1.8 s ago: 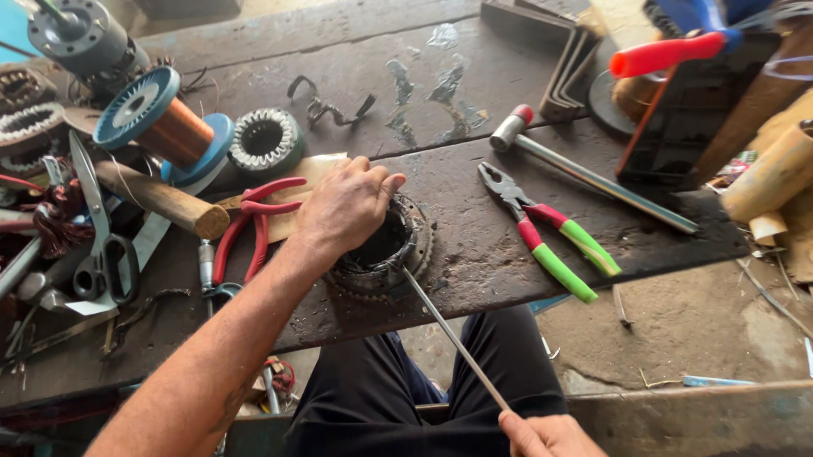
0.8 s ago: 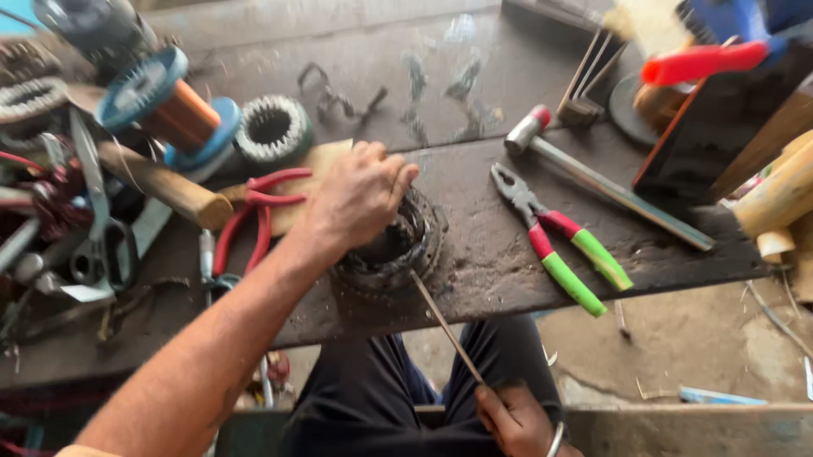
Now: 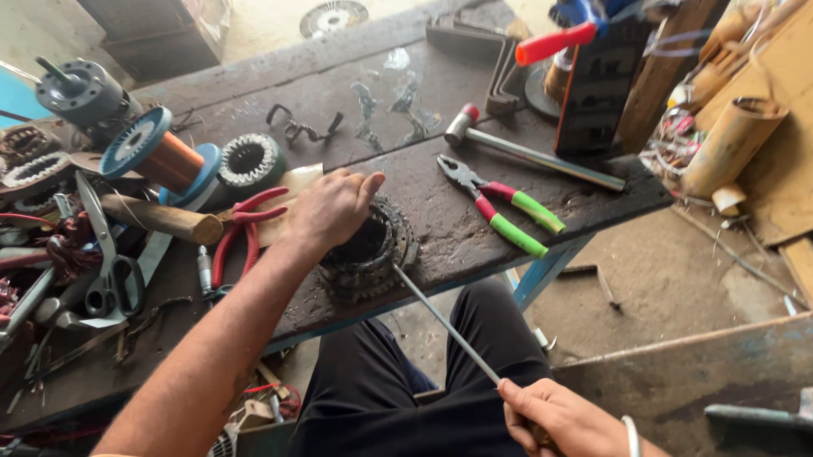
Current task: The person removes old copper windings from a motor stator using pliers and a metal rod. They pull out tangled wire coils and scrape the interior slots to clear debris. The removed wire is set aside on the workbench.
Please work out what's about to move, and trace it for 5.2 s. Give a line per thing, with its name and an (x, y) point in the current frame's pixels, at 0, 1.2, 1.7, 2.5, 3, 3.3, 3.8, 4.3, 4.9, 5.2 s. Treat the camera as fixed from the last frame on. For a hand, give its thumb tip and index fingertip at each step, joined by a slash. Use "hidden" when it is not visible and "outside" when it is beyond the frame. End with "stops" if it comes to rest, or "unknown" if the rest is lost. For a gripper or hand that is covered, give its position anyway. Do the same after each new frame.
long screwdriver with yellow handle: (467, 348) (454, 324) (464, 332) (458, 331) (464, 329) (484, 339) (460, 339) (464, 321) (438, 316) (435, 309)
dark motor stator with burnt windings: (365, 249) (368, 234) (367, 235) (369, 238) (364, 232) (350, 245) (354, 250) (357, 250) (358, 244) (364, 240)
left hand: (379, 175)/(365, 191) (382, 165)/(363, 190) (380, 161)/(364, 188) (381, 165)/(364, 190) (383, 161)/(367, 182) (406, 193)/(394, 201) (385, 190)/(372, 206) (366, 175)/(353, 197) (368, 173)/(355, 195) (379, 170)/(366, 187)
right hand: (503, 386)/(535, 441) (484, 357)/(505, 396) (494, 367)/(533, 415) (485, 359)/(512, 392) (497, 366)/(526, 403) (520, 381)/(553, 424) (497, 374)/(536, 415) (501, 354)/(546, 400) (464, 339)/(489, 366) (457, 336)/(476, 364)

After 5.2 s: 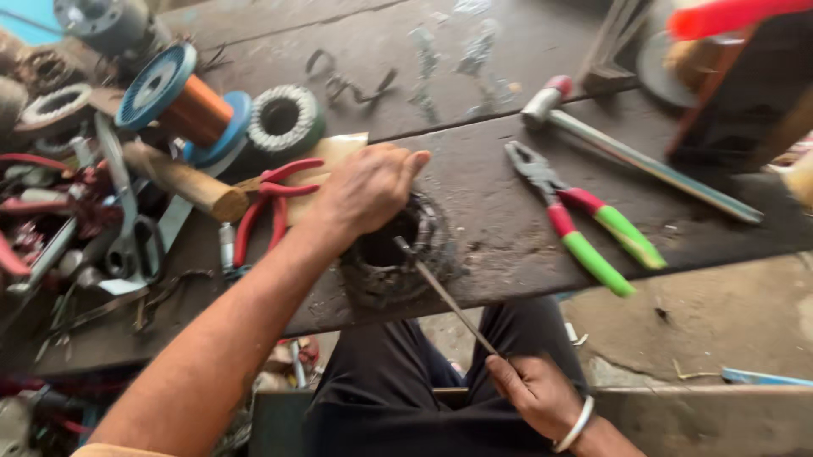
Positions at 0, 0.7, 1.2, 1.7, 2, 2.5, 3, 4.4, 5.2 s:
long screwdriver with yellow handle: (469, 325) (513, 368) (503, 348) (465, 352) (463, 348) (489, 392) (516, 373) (505, 371) (496, 347)
dark motor stator with burnt windings: (394, 248) (379, 258) (374, 258) (385, 256) (371, 246) (391, 258) (392, 254) (389, 258) (384, 235)
left hand: (421, 161)/(402, 178) (407, 179)/(392, 184) (414, 188)/(405, 191) (401, 155)/(383, 172) (414, 156)/(389, 176) (449, 165)/(416, 187) (442, 164)/(413, 184) (442, 164)/(408, 189) (444, 157)/(419, 178)
right hand: (492, 363)/(511, 397) (555, 420)/outside (535, 382)/(573, 421) (483, 377)/(497, 404) (491, 386)/(513, 424) outside (562, 432)/outside (532, 419)/(558, 434) (527, 400)/(539, 416)

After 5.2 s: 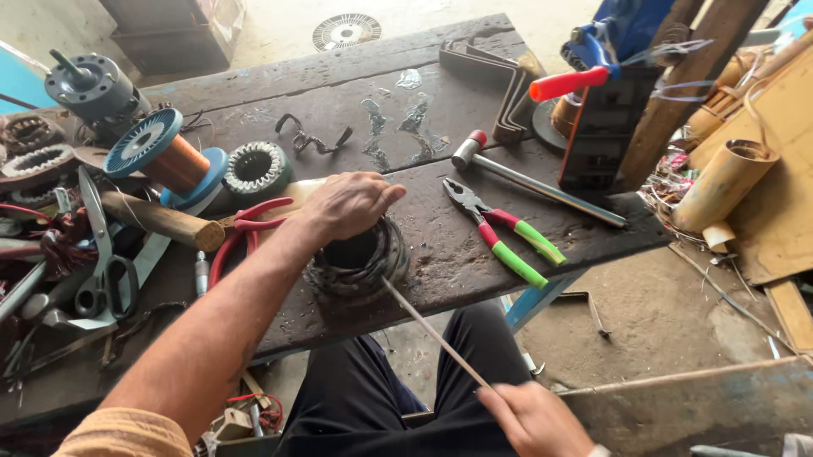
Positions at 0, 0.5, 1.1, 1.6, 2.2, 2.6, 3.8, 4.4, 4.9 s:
long screwdriver with yellow handle: (457, 357) (476, 380) (449, 376) (461, 362) (484, 383) (461, 362) (480, 364) (446, 353) (455, 402)
dark motor stator with burnt windings: (357, 258) (357, 274) (362, 273) (340, 260) (368, 269) (366, 263) (369, 269) (374, 264) (376, 268)
left hand: (403, 192)/(385, 212) (391, 202)/(372, 220) (392, 196)/(374, 222) (382, 188)/(361, 208) (405, 203)/(375, 219) (393, 197)/(365, 227) (393, 198)/(378, 215) (388, 190)/(377, 207) (409, 200)/(395, 214)
right hand: (486, 400)/(498, 416) (506, 420)/(520, 433) (468, 406)/(477, 409) (492, 399)/(499, 407) (505, 419)/(522, 434) (485, 393)/(506, 412) (503, 394)/(525, 420) (458, 380)/(471, 402) (484, 435)/(497, 454)

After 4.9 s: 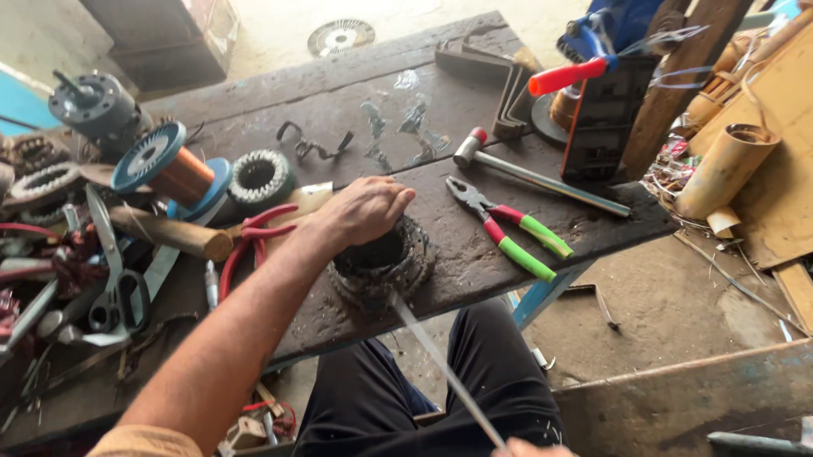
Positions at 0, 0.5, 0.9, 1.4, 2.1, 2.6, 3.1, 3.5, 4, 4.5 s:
long screwdriver with yellow handle: (461, 390) (507, 345) (507, 362) (481, 349) (524, 355) (502, 228) (511, 267) (505, 311) (467, 332) (451, 334)
left hand: (411, 192)/(397, 207) (407, 192)/(383, 210) (426, 198)/(388, 218) (423, 192)/(389, 216) (424, 270)/(375, 189) (364, 302)/(421, 198) (387, 281)/(405, 214) (399, 288)/(364, 193) (376, 308)/(389, 200) (370, 300)/(396, 202)
right hand: (490, 422)/(503, 440) (537, 390)/(554, 405) (543, 401)/(561, 414) (507, 381)/(516, 386) (552, 401)/(563, 419) (531, 281)/(536, 295) (537, 303)/(550, 340) (535, 343)/(562, 370) (495, 360)/(503, 367) (468, 364)/(478, 381)

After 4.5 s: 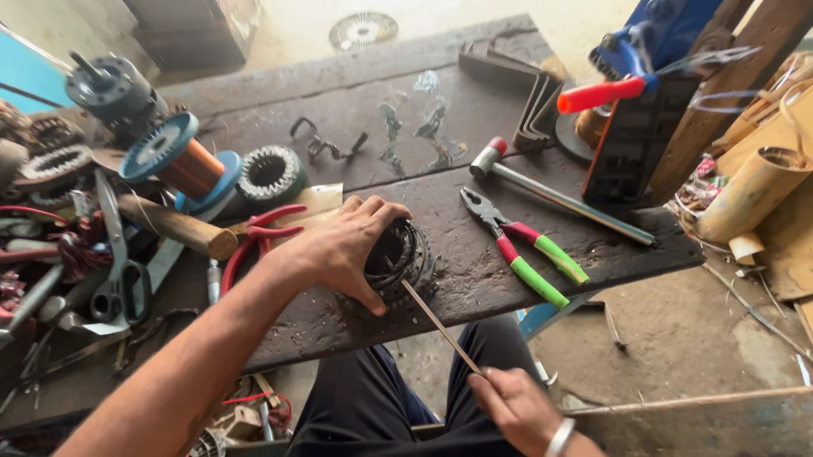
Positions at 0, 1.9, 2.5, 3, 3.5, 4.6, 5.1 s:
long screwdriver with yellow handle: (459, 348) hidden (510, 351) (479, 333) (505, 374) (423, 186) (423, 186)
dark motor stator with burnt windings: (385, 264) (397, 265) (399, 261) (398, 270) (400, 273) (396, 286) (389, 282)
left hand: (377, 311)/(410, 209) (399, 317)/(427, 218) (399, 314)/(425, 217) (395, 326)/(423, 222) (371, 328)/(452, 237) (388, 244)/(382, 219) (380, 229)/(383, 218)

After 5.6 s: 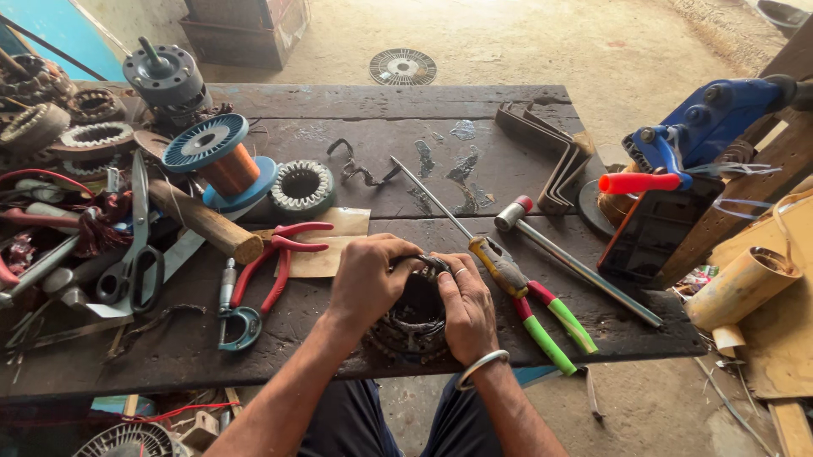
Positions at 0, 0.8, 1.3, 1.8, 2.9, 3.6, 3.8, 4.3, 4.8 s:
dark motor stator with burnt windings: (413, 314) (411, 301) (407, 311) (405, 313) (402, 328) (407, 329) (389, 342) (347, 375) (347, 375)
burnt wire coil: (426, 261) (428, 261) (428, 264) (418, 261) (419, 265) (360, 213) (344, 246) (346, 284) (334, 318)
left hand: (419, 259)/(421, 246) (416, 264)/(422, 251) (419, 265)/(419, 253) (418, 260)/(417, 247) (415, 265)/(418, 251) (329, 210)/(335, 201) (314, 242)/(322, 236) (336, 322)/(334, 288) (320, 344)/(323, 298)
right hand: (448, 275)/(435, 258) (447, 271)/(434, 256) (445, 274)/(432, 257) (444, 275)/(430, 261) (439, 279)/(424, 264) (443, 280)/(433, 267) (434, 267)/(434, 245) (385, 275)/(364, 277) (361, 310)/(351, 300)

